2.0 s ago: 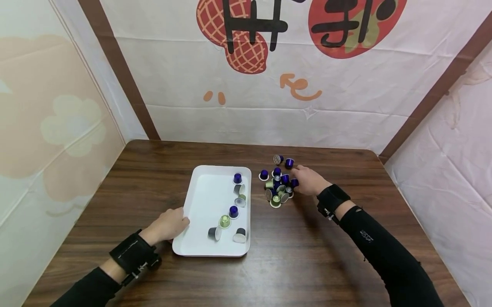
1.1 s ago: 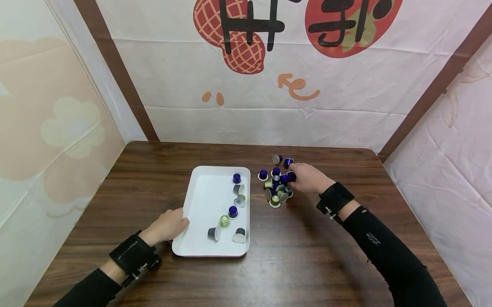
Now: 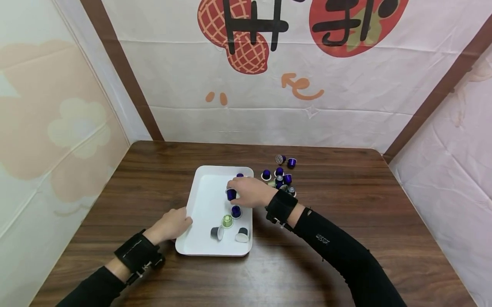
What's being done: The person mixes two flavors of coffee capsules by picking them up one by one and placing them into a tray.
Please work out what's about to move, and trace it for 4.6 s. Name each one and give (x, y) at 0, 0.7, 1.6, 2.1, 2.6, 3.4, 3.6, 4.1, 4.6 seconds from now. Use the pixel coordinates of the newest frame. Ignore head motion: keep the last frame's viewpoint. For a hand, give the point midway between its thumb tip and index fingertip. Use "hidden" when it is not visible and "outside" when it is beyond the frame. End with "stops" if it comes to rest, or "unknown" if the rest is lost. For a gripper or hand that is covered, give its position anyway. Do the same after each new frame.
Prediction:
pale green coffee capsule: (286, 197) (286, 197) (286, 197) (289, 201) (287, 206) (283, 197) (274, 194) (249, 188) (232, 186)
right hand: (219, 196) (232, 193) (276, 195) (277, 201) (275, 205) (271, 199) (263, 195) (240, 189) (222, 186)

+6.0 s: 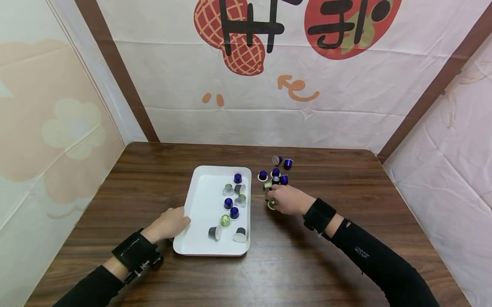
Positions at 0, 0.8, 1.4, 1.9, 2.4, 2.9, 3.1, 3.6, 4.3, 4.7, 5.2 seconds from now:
green coffee capsule: (272, 204) (275, 207) (272, 203) (253, 201) (227, 203) (212, 206) (209, 209) (204, 214) stops
right hand: (261, 204) (264, 208) (260, 204) (242, 202) (218, 205) (201, 208) (202, 206) (230, 190) (274, 193) (277, 194) (278, 195)

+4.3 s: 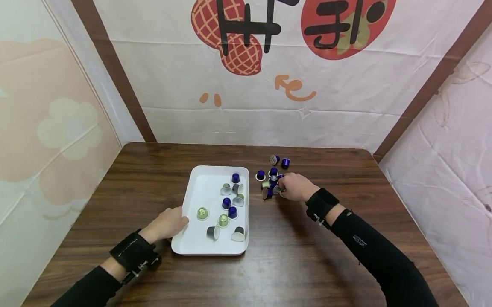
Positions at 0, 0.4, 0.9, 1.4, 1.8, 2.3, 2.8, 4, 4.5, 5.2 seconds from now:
gray coffee capsule: hidden (285, 193) (287, 195) (285, 192) (269, 189) (241, 189) (223, 194) (206, 203) stops
right hand: (272, 193) (275, 193) (276, 195) (274, 192) (255, 189) (228, 190) (212, 195) (247, 183) (255, 192) (251, 197)

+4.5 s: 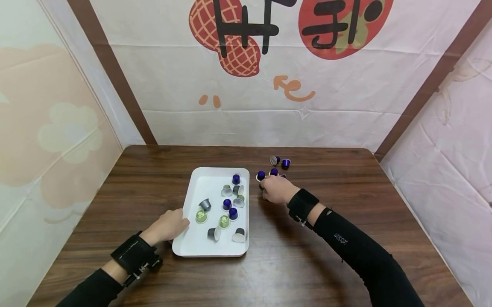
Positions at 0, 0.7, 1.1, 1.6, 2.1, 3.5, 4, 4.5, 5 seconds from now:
blue coffee capsule: hidden (263, 198) (255, 193) (220, 211) (195, 233) (188, 239) stops
right hand: (255, 193) (251, 198) (241, 193) (208, 213) (185, 235) (266, 185) (266, 192) (265, 199) (261, 198)

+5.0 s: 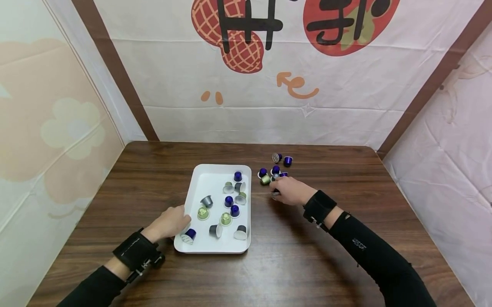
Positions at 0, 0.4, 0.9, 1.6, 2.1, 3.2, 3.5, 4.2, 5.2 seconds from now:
dark gray coffee capsule: (276, 193) (264, 190) (242, 188) (217, 189) (221, 201) stops
blue coffee capsule: (284, 175) (284, 175) (284, 175) (284, 175) (284, 175) (284, 177) (284, 178) (285, 180) (247, 180)
right hand: (263, 196) (251, 191) (230, 189) (206, 191) (203, 192) (267, 175) (272, 179) (271, 181) (233, 182)

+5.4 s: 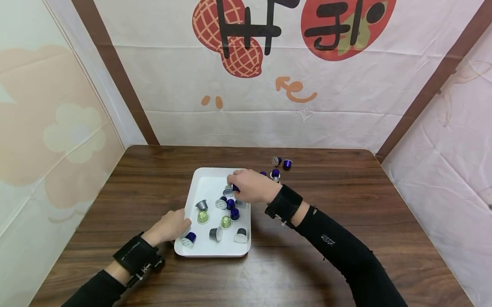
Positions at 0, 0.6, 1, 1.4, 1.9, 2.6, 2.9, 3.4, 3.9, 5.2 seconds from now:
blue coffee capsule: (235, 188) (214, 206) (210, 212) (213, 223) stops
green coffee capsule: (265, 183) (265, 183) (265, 183) (265, 183) (263, 183) (259, 182) (258, 186) (258, 183) (245, 175) (222, 180)
right hand: (222, 190) (201, 205) (198, 213) (201, 209) (242, 179) (250, 186) (249, 189) (248, 184) (233, 176) (214, 177)

